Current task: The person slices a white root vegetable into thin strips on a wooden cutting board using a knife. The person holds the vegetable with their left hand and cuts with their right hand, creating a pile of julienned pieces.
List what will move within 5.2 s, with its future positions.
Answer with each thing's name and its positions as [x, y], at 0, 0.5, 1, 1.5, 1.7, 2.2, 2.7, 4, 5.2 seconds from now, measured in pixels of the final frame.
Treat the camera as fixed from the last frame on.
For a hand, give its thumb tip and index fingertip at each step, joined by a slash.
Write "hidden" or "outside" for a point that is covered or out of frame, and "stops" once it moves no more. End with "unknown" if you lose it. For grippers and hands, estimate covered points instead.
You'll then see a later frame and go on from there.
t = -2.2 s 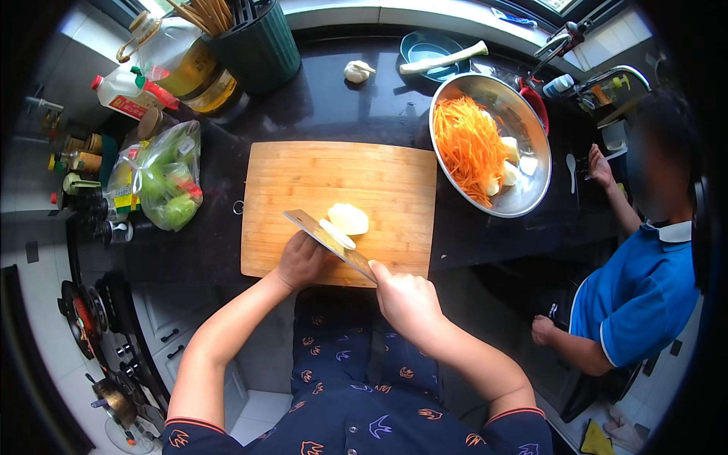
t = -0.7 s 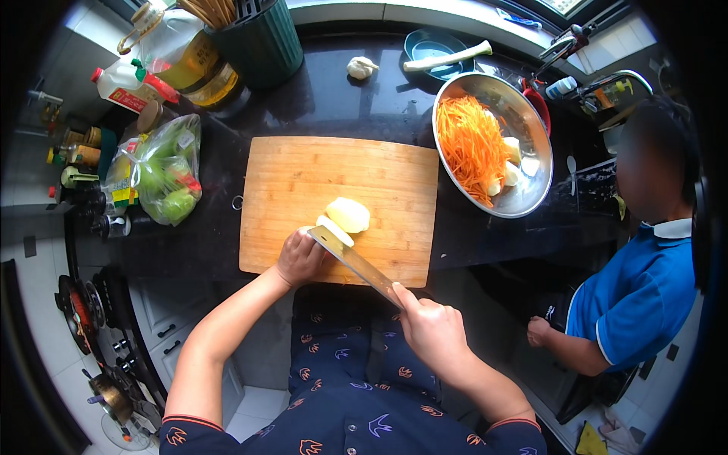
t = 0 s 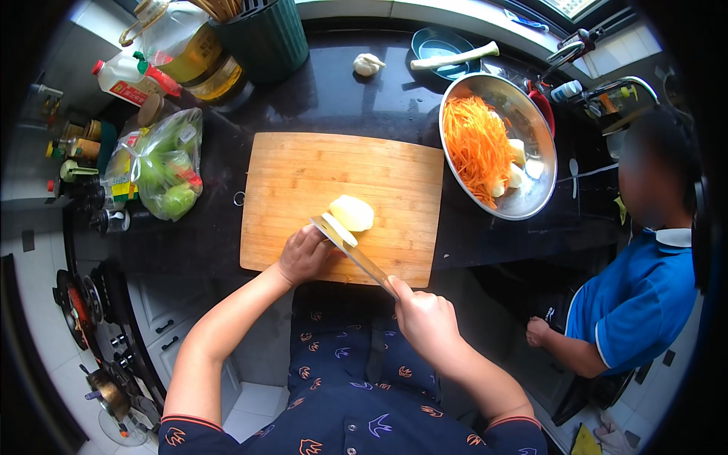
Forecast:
steel cleaver with wooden handle: [351, 251] [331, 223] [337, 239] [354, 256] [352, 254] [332, 235] [328, 218] [344, 244] [351, 228]
right hand: [401, 301]/[395, 281] [374, 264]/[372, 254] [390, 287]/[383, 266] [406, 307]/[401, 282] [404, 307]/[399, 283] [384, 282]/[378, 263] [371, 263]/[368, 247] [401, 295]/[388, 268] [391, 281]/[381, 256]

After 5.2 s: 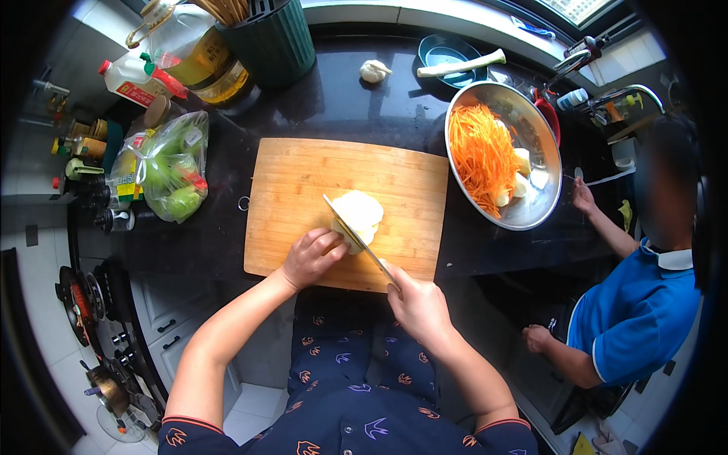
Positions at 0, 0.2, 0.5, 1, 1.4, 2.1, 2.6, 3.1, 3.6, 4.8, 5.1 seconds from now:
steel cleaver with wooden handle: [355, 235] [357, 251] [362, 261] [348, 253] [334, 238] [345, 250] [357, 264] [357, 262] [335, 232] [341, 240] [356, 255]
right hand: [393, 289]/[384, 264] [403, 300]/[391, 274] [410, 315]/[398, 285] [401, 311]/[393, 281] [383, 292]/[375, 265] [396, 306]/[387, 275] [407, 320]/[399, 290] [403, 316]/[395, 287] [380, 285]/[373, 260] [388, 297]/[379, 264] [402, 313]/[392, 280]

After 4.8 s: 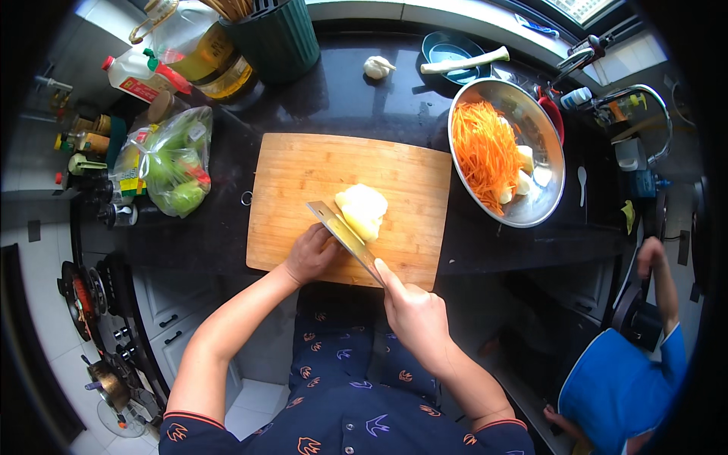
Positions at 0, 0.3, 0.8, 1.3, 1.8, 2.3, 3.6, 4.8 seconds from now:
steel cleaver with wooden handle: [344, 235] [358, 250] [361, 259] [364, 260] [365, 258] [346, 227] [347, 241] [366, 249]
right hand: [390, 293]/[382, 260] [404, 309]/[394, 275] [410, 319]/[400, 286] [412, 320]/[402, 289] [407, 315]/[401, 285] [388, 277]/[382, 255] [392, 294]/[385, 266] [407, 308]/[401, 280]

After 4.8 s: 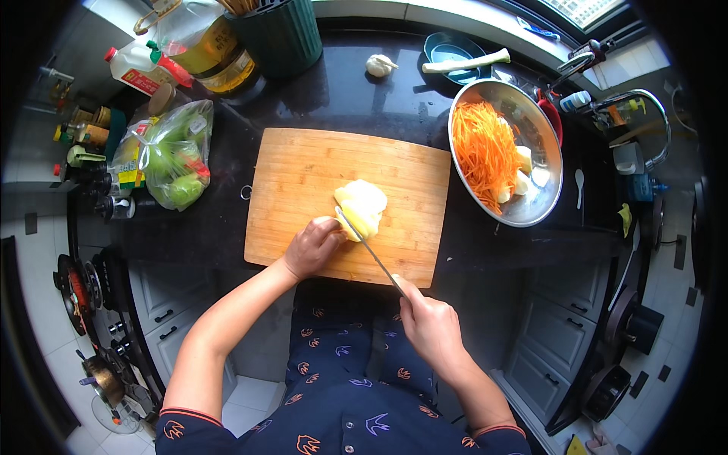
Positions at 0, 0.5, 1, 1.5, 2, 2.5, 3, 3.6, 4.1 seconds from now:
steel cleaver with wooden handle: [365, 245] [367, 249] [356, 235] [352, 224] [364, 241] [368, 245] [369, 250] [343, 208] [362, 231]
right hand: [405, 304]/[399, 276] [407, 309]/[402, 282] [392, 292]/[386, 267] [387, 278]/[381, 254] [401, 298]/[395, 275] [403, 305]/[399, 281] [402, 304]/[395, 279] [373, 259]/[372, 244] [394, 287]/[391, 268]

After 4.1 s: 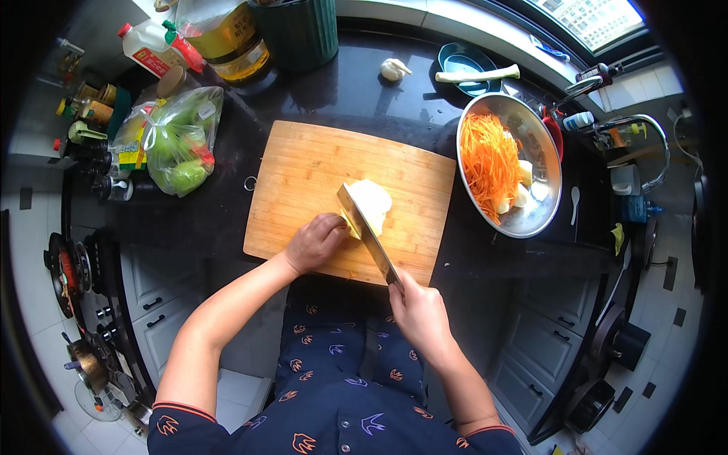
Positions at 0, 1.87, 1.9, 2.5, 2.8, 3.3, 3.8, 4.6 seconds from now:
steel cleaver with wooden handle: [365, 231] [347, 212] [346, 209] [362, 227] [365, 231] [363, 227] [347, 209] [368, 230]
right hand: [393, 288]/[391, 269] [374, 263]/[373, 250] [373, 262]/[372, 249] [390, 282]/[389, 271] [391, 287]/[391, 278] [386, 283]/[387, 277] [368, 259]/[370, 250] [392, 285]/[394, 278]

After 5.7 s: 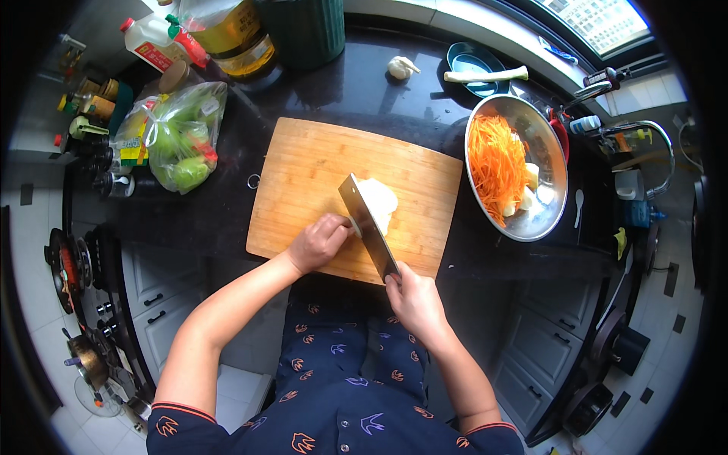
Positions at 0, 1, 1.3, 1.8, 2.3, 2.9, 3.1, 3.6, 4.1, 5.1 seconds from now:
steel cleaver with wooden handle: [366, 225] [375, 233] [369, 226] [354, 208] [376, 212] [381, 250] [395, 270] [374, 287] [401, 298] [418, 292]
peeled potato: [354, 226] [356, 228] [355, 227] [355, 227] [359, 222] [371, 222] [375, 228] [369, 218] [370, 213] [367, 197]
left hand: [348, 233]/[345, 231] [347, 233]/[347, 228] [347, 233]/[346, 230] [347, 234]/[348, 230] [349, 228]/[346, 224] [342, 245]/[339, 227] [377, 264]/[388, 245] [363, 198]/[365, 195] [377, 200]/[380, 199] [374, 226]/[373, 200]
right hand: [390, 277]/[392, 274] [398, 288]/[401, 287] [392, 279]/[394, 276] [375, 258]/[378, 250] [396, 269]/[399, 259] [423, 275]/[419, 266] [420, 283]/[415, 275] [430, 296]/[428, 294] [445, 318]/[449, 317] [445, 326]/[454, 324]

